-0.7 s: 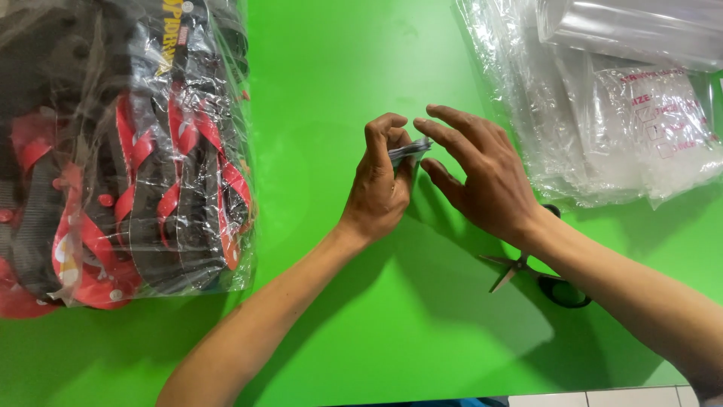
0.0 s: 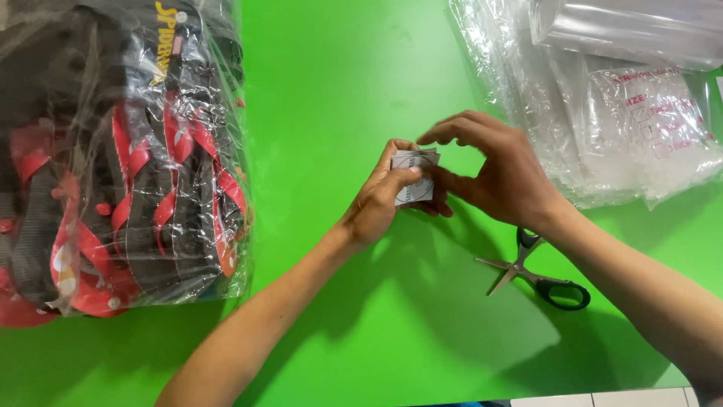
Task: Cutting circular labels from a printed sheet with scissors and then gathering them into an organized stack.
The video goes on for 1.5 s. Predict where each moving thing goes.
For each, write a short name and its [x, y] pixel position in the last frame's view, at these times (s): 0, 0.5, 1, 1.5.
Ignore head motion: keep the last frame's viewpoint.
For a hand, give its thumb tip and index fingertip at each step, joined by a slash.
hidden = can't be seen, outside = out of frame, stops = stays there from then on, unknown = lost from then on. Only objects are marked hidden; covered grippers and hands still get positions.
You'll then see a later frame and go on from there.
stack of printed paper labels: [413, 176] [419, 199] [421, 206] [425, 188]
left hand: [418, 172]/[421, 160] [420, 176]/[438, 193] [434, 178]/[459, 167] [444, 199]/[445, 173]
right hand: [432, 171]/[424, 139] [408, 221]/[396, 155] [409, 212]/[393, 170] [440, 189]/[420, 170]

